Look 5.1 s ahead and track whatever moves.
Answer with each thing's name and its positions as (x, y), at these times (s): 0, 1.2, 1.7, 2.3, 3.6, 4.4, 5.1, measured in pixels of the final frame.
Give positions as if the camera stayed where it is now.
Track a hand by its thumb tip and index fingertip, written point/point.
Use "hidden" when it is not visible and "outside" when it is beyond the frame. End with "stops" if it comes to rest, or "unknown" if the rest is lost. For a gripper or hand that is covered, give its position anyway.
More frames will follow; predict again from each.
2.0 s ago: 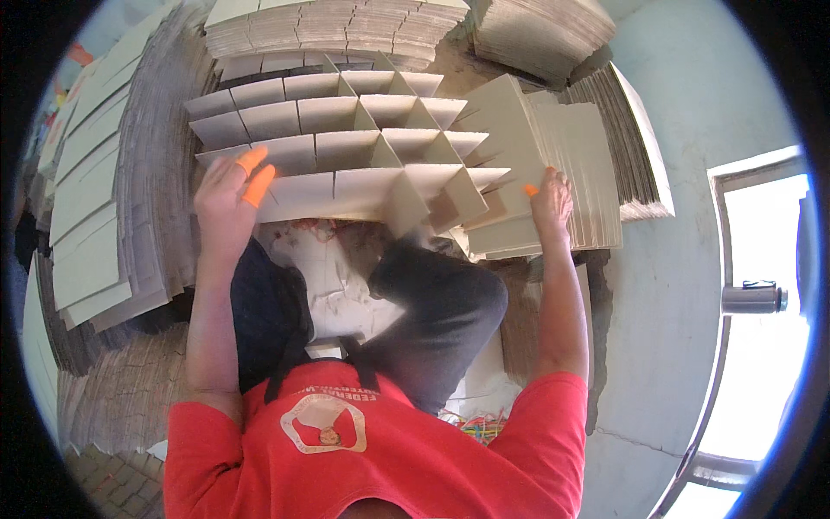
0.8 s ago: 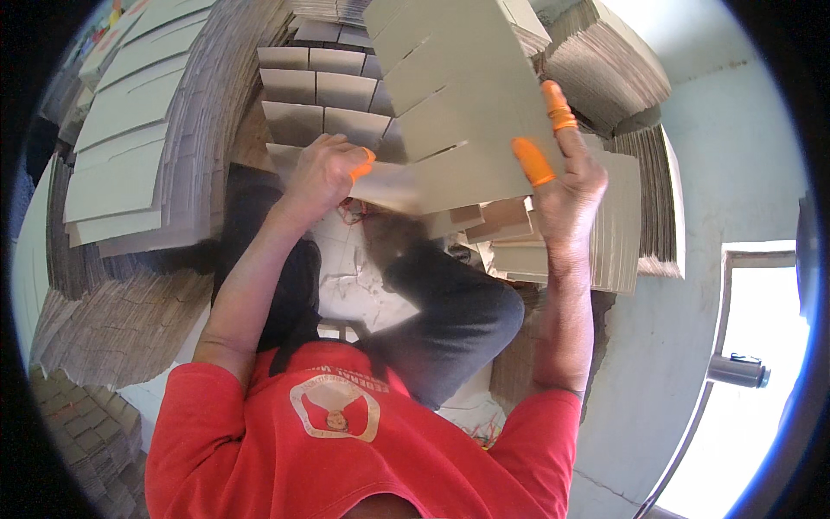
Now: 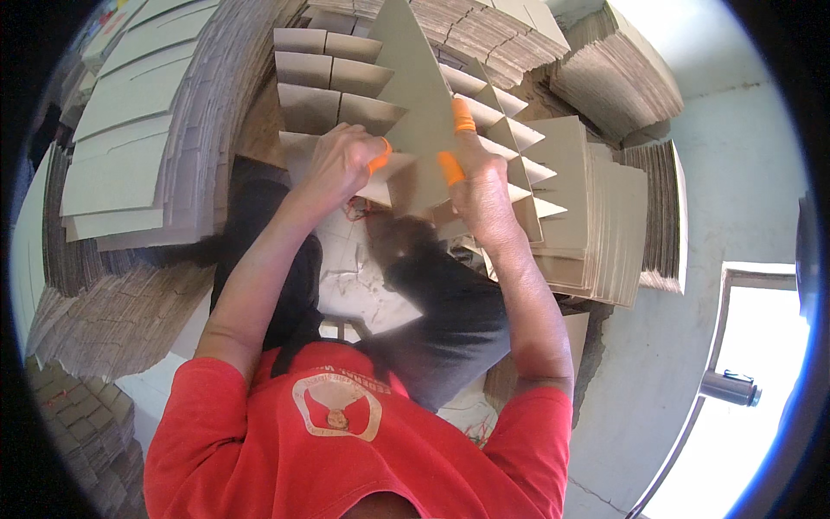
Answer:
cardboard partition grid: (396, 127) (394, 131) (429, 138) (429, 138) (326, 107) (407, 129) (415, 143)
short slotted cardboard sheet: (418, 110) (417, 121) (403, 129) (403, 129) (403, 129) (403, 129) hidden
short slotted cardboard sheet: (558, 182) (558, 182) (558, 182) (569, 181) (380, 78) (341, 107) hidden
left hand: (376, 157)/(377, 150) (334, 45)/(336, 43) (344, 35)/(368, 8) (361, 50)/(371, 12) (330, 152)/(334, 141) (328, 151)/(336, 144) (350, 120)/(407, 73)
right hand: (449, 165)/(442, 129) (445, 198)/(438, 178) (473, 175)/(486, 145) (590, 232)/(606, 229) (446, 136)/(456, 75) (367, 172)/(359, 139) (419, 175)/(445, 140)

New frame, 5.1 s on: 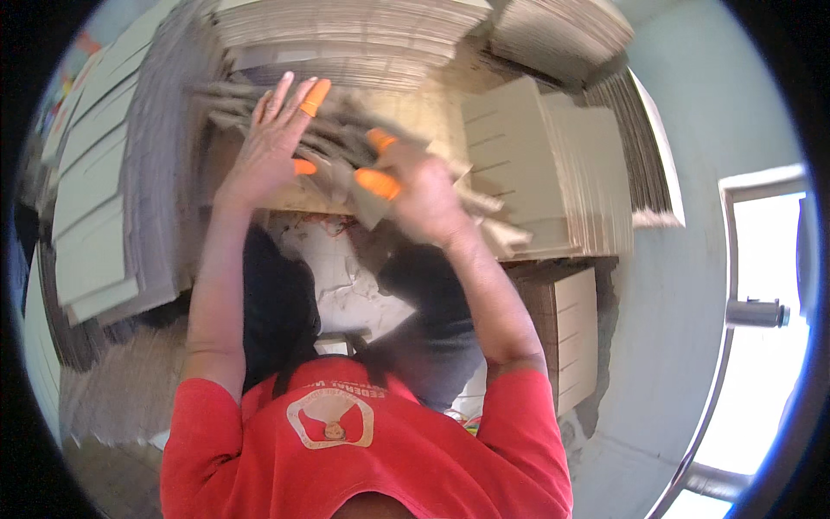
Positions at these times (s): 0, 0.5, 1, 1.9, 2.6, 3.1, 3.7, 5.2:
cardboard partition grid: (357, 149) (396, 159) hidden hidden hidden hidden hidden hidden
short slotted cardboard sheet: (508, 156) (508, 156) (518, 163) (618, 87) (537, 65) (557, 68) (570, 66) (547, 69)
long slotted cardboard strip: hidden outside outside outside outside (340, 18) (359, 88) (361, 153)
long slotted cardboard strip: hidden hidden hidden hidden hidden hidden outside (370, 14)
left hand: (288, 146)/(325, 85) (310, 102)/(311, 87) unknown
right hand: (361, 180)/(379, 139) (590, 183)/(603, 174) (553, 183)/(569, 170) (577, 158)/(571, 155) (513, 117)/(518, 114) (514, 120)/(514, 117) (500, 121)/(506, 113) (485, 128)/(482, 114)

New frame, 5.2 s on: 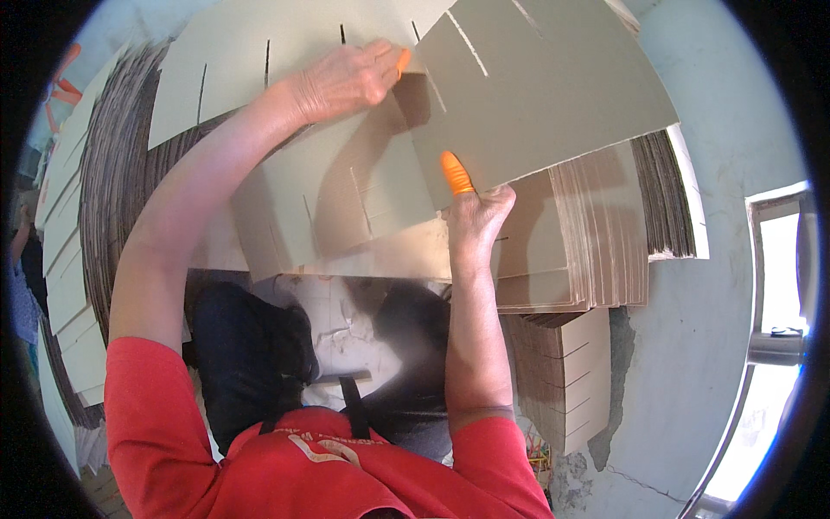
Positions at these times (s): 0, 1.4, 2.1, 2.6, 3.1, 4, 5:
short slotted cardboard sheet: (532, 91) (491, 106) (495, 103) (497, 104) (482, 104) stops
long slotted cardboard strip: (298, 54) (331, 185) (328, 187) (328, 189) (333, 216) hidden hidden
long slotted cardboard strip: hidden (279, 28) (275, 55) (275, 52) (292, 93) (346, 183) (352, 205)
long slotted cardboard strip: hidden hidden hidden hidden hidden (268, 31) (295, 88)
left hand: (370, 79)/(392, 63) (353, 21)/(355, 15) (335, 45)/(344, 31) (336, 47)/(348, 30) (360, 120)/(363, 108) (350, 18)/(346, 15) (365, 94)/(369, 85)
right hand: (464, 172)/(459, 154) (463, 191)/(460, 166) (465, 187)/(462, 162) (468, 190)/(463, 160) (476, 194)/(475, 159) (465, 204)/(464, 188) (467, 172)/(533, 129)

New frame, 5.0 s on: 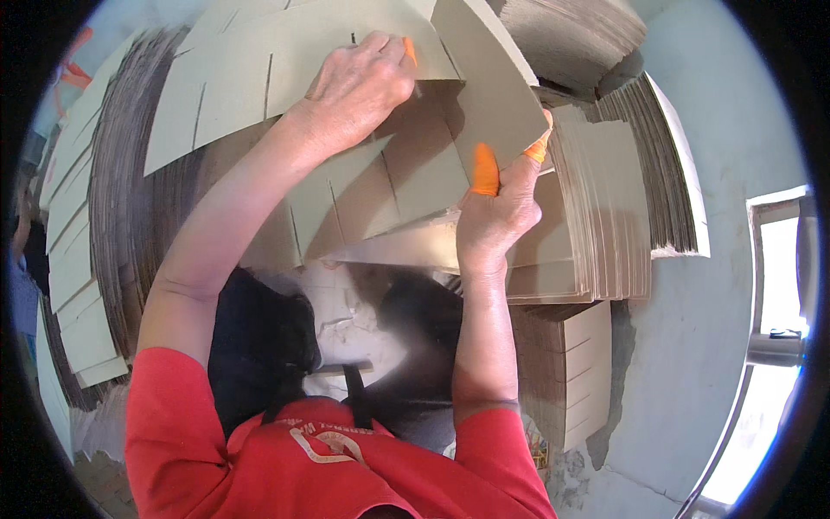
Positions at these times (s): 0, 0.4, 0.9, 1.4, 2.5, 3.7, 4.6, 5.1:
short slotted cardboard sheet: (490, 91) (475, 73) (416, 154) (462, 266) stops
long slotted cardboard strip: hidden hidden (338, 256) (327, 201) (340, 214) (319, 237) stops
long slotted cardboard strip: hidden hidden (334, 218) (324, 165) (340, 171) (340, 171) (296, 186) (300, 188)
long slotted cardboard strip: (363, 188) (316, 208) (294, 206) (303, 148) (190, 212) stops
long slotted cardboard strip: (311, 71) (291, 76) (316, 122) (316, 113) (255, 114) stops
short slotted cardboard sheet: (551, 227) (551, 227) (551, 227) (551, 227) (535, 169) (402, 186) (360, 183) (341, 189)
left hand: (380, 79)/(385, 71) (375, 86)/(389, 64) (342, 109)/(330, 66) (242, 132)/(241, 109) (266, 146)/(263, 119) (335, 212)/(331, 203) (310, 166)/(311, 159) (310, 165)/(308, 160)
right hand: (478, 158)/(543, 117) (466, 151)/(526, 102) (415, 78)/(412, 68) (481, 175)/(502, 143) (569, 195)/(594, 191) (524, 171)/(537, 85) (456, 173)/(450, 111) (425, 198)/(414, 143)

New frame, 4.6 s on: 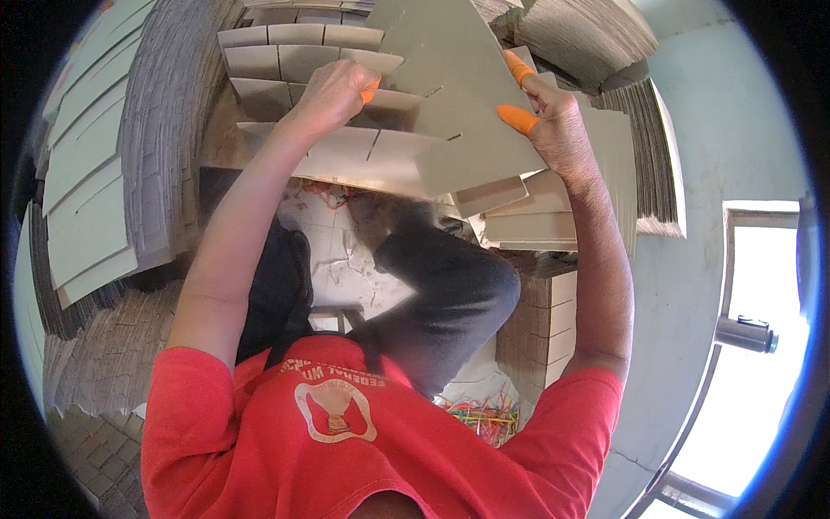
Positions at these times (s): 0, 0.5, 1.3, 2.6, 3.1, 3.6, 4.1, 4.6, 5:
long slotted cardboard strip: (350, 106) (353, 108) (320, 105) stops
long slotted cardboard strip: (324, 35) (324, 35) (338, 42) (286, 43) stops
short slotted cardboard sheet: (454, 97) (431, 97) (447, 100) (411, 201) stops
short slotted cardboard sheet: (542, 195) (542, 195) (542, 195) (546, 126) (494, 83) (415, 73) (395, 74) (388, 80) (395, 78)
left hand: (363, 93)/(366, 87) (363, 92)/(363, 87) (331, 32)/(343, 22) (315, 73)/(317, 38) (332, 137)/(334, 115) (327, 139)/(329, 135) (330, 136)/(333, 130) (324, 141)/(333, 136) (328, 143)/(333, 137)
right hand: (504, 118)/(507, 71) (475, 133)/(477, 87) (471, 150)/(467, 110) (578, 158)/(595, 152) (589, 134)/(620, 89) (498, 106)/(518, 55) (473, 108)/(488, 54) (470, 127)/(486, 73) (470, 126)/(489, 75)

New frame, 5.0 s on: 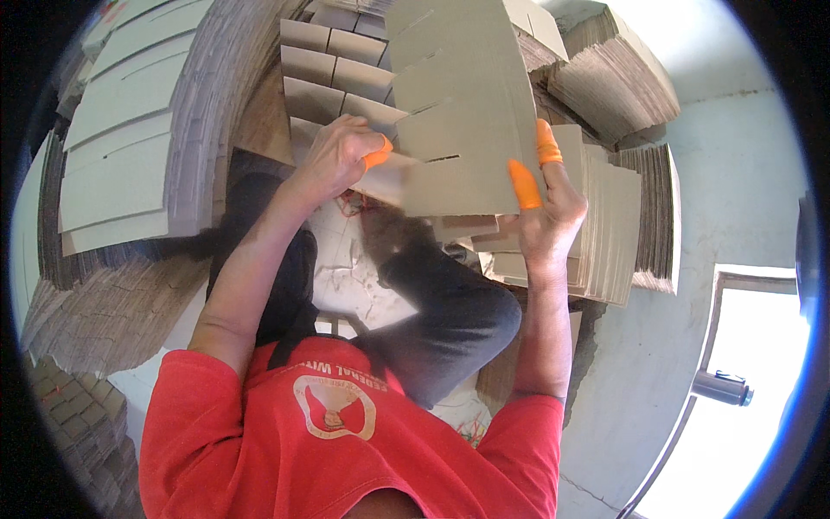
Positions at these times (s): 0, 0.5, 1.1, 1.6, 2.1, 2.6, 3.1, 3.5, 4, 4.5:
long slotted cardboard strip: (386, 179) (384, 177) (393, 176) (432, 183) (454, 190) (388, 173) (341, 168) (338, 169) (331, 169) (327, 159)
short slotted cardboard sheet: (464, 110) (455, 108) (420, 114) (415, 202) stops
short slotted cardboard sheet: (560, 174) (560, 174) (560, 174) (560, 174) (597, 182) (492, 102) (418, 82) (407, 83) (387, 81) (362, 92)
left hand: (371, 152)/(378, 148) (367, 153)/(375, 151) (384, 148)/(383, 142) (377, 168)/(406, 130) (335, 139)/(345, 103) (333, 138)/(336, 124) (338, 138)/(339, 127) stops
right hand: (513, 166)/(540, 125) (505, 178)/(527, 133) (451, 161)/(448, 123) (560, 201)/(580, 185) (604, 226)/(619, 227) (582, 141)/(608, 100) (493, 108)/(499, 64) (481, 103)/(487, 55) (456, 103)/(453, 72) (416, 116)/(403, 80)

